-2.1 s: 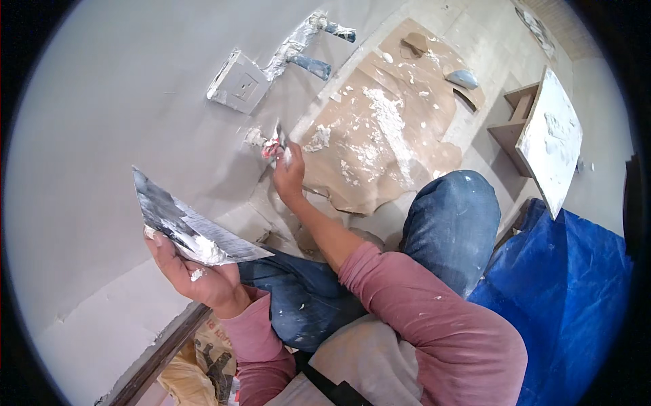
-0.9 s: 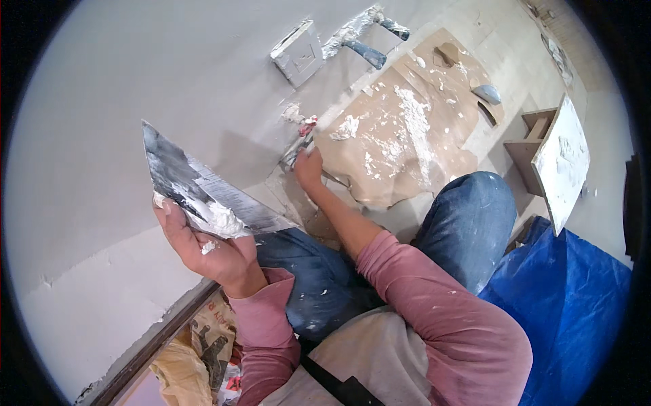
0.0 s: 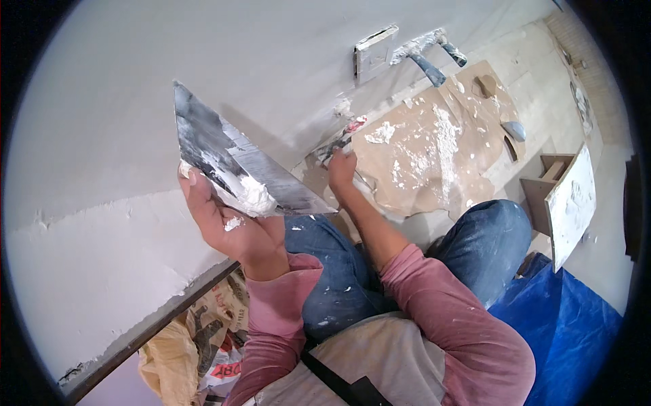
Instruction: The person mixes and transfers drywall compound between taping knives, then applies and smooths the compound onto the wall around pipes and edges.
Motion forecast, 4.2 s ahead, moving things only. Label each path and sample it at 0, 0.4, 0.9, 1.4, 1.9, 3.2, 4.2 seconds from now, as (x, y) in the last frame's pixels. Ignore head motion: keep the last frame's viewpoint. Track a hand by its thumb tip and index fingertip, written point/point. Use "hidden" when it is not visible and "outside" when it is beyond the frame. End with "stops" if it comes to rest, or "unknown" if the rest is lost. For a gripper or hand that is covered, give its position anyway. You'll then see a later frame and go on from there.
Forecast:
flat steel taping knife: (234, 167) (223, 176) (217, 175) (213, 179) (211, 174) (260, 154) (199, 206)
flat steel taping knife: (334, 148) (324, 143) (320, 159) (317, 155) (323, 166) (340, 163) (315, 159)
left hand: (188, 182)/(196, 147) (184, 194)/(183, 161) (177, 192)/(182, 167) (178, 197)/(185, 175) (185, 191)/(189, 169) (221, 175)/(222, 153) (153, 235)/(148, 201)
right hand: (334, 149)/(337, 146) (323, 140)/(321, 139) (322, 164)/(327, 157) (312, 150)/(313, 150) (322, 168)/(327, 167) (370, 184)/(361, 124) (328, 161)/(336, 147)

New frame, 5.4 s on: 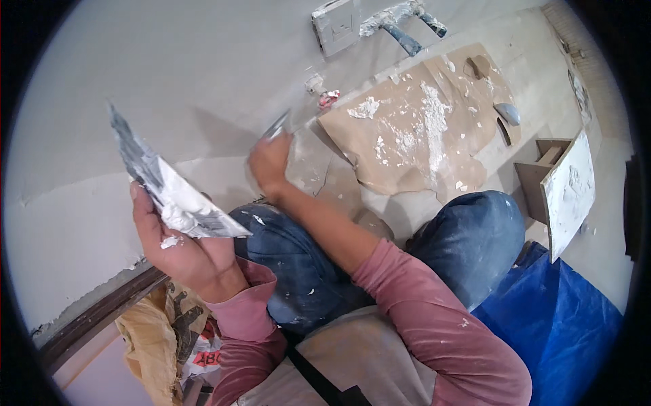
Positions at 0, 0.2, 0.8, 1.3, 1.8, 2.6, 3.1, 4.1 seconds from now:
flat steel taping knife: (166, 188) (169, 187) (171, 181) (315, 125) (406, 125) (414, 132) (439, 135) (441, 128)
flat steel taping knife: (276, 129) (283, 154) (270, 188) (537, 149) (574, 197) (570, 206) (583, 203) (580, 201)
left hand: (138, 188)/(147, 160) (136, 188)/(147, 161) (149, 179)/(157, 153) (270, 121)/(283, 88) (375, 104)/(388, 76) (379, 113)/(386, 80) (422, 115)/(419, 83) (421, 111)/(416, 80)
right hand: (266, 138)/(275, 130) (277, 147)/(281, 141) (283, 166)/(285, 166) (544, 170)/(537, 145) (577, 214)/(575, 193) (579, 219)/(572, 203) (587, 215)/(582, 201) (585, 214)/(580, 197)

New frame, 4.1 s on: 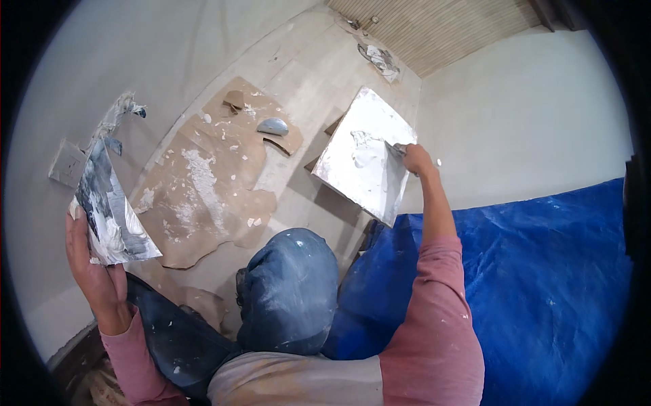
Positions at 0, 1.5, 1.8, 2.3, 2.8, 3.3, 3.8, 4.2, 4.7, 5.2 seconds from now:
flat steel taping knife: (109, 213) (100, 208) (93, 212) (100, 210) (104, 205) (98, 210) (96, 208) (94, 215) (95, 218) (101, 209)
flat steel taping knife: (397, 150) (385, 156) (381, 143) (388, 133) (393, 157) (373, 159) (376, 144) (384, 139) (391, 136) (397, 144)
left hand: (76, 219)/(82, 195) (65, 217)/(73, 195) (60, 219)/(67, 199) (73, 212)/(80, 192) (74, 208)/(81, 188) (65, 216)/(71, 196) (65, 216)/(72, 196) (65, 217)/(72, 198) (66, 222)/(72, 202) (67, 214)/(73, 195)
right hand: (409, 157)/(396, 146) (404, 158)/(385, 152) (401, 150)/(385, 138) (406, 147)/(395, 134) (408, 165)/(399, 154) (397, 162)/(379, 153) (394, 153)/(379, 143) (400, 146)/(387, 133) (409, 141)/(397, 131) (406, 151)/(396, 141)

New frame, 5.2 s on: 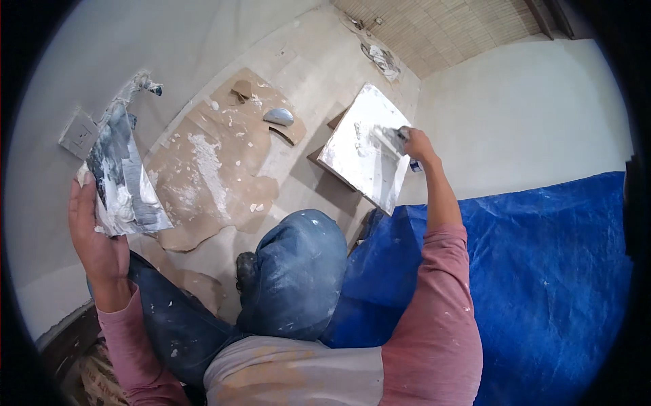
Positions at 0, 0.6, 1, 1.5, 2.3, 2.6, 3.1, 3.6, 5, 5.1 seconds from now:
flat steel taping knife: (395, 138) (365, 127) (398, 133) (405, 145) (386, 156) (387, 132) (393, 135) (374, 116) (391, 144) (384, 150)
right hand: (403, 146)/(394, 136) (384, 134)/(367, 124) (406, 140)/(399, 128) (412, 146)/(409, 139) (396, 158)/(393, 150) (402, 139)/(392, 127) (402, 137)/(397, 128) (384, 116)/(381, 106) (399, 151)/(393, 140) (397, 154)/(391, 144)

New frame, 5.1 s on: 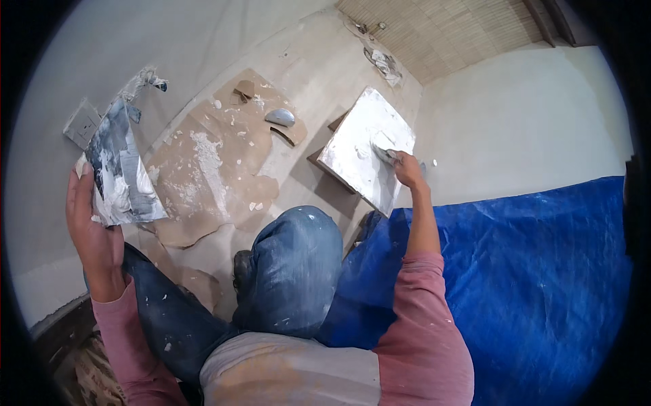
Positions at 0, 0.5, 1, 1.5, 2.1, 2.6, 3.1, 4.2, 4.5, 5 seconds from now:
flat steel taping knife: (120, 175) (144, 178) (171, 181) (163, 182) (163, 175) (246, 170) (295, 122) (188, 139) (208, 137) (200, 141)
flat steel taping knife: (384, 154) (379, 132) (400, 145) (385, 154) (381, 131) (418, 120) (367, 149) (280, 121) (263, 124) (289, 120)
right hand: (397, 159)/(392, 148) (391, 135)/(386, 126) (407, 150)/(406, 140) (399, 157)/(398, 149) (392, 129)/(392, 123) (426, 128)/(424, 121) (363, 178)/(388, 157) (300, 132)/(292, 123) (283, 152)/(280, 125) (304, 135)/(296, 118)

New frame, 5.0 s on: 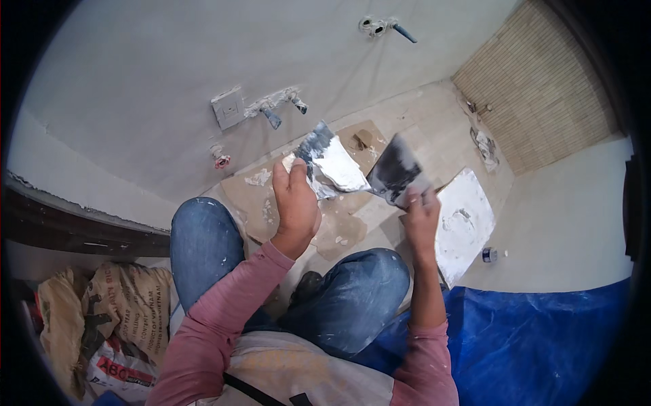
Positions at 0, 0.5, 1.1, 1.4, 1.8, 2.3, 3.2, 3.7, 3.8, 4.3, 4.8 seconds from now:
flat steel taping knife: (328, 163) (346, 195) (306, 186) (301, 169) (260, 146) (71, 234) (84, 213) (87, 211) (82, 226) (108, 243) (150, 279)
flat steel taping knife: (398, 174) (378, 203) (351, 193) (332, 184) (319, 161) (234, 161) (215, 169) (202, 211) (195, 220) (209, 213) (210, 206)
left hand: (298, 160)/(304, 158) (325, 180)/(335, 172) (296, 157)/(305, 158) (293, 146)/(302, 149) (242, 127)/(251, 125) (50, 195)/(63, 196) (77, 177)/(90, 177) (75, 184)/(91, 184) (67, 199)/(81, 198) (92, 222)/(104, 220) (140, 259)/(155, 257)
right hand: (406, 189)/(403, 173) (385, 184)/(372, 171) (377, 207)/(355, 197) (359, 199)/(332, 192) (345, 161)/(324, 159) (247, 154)/(231, 152) (225, 159)/(211, 160) (212, 205)/(203, 204) (206, 214)/(200, 215) (212, 216)/(214, 212) (212, 204)/(214, 206)

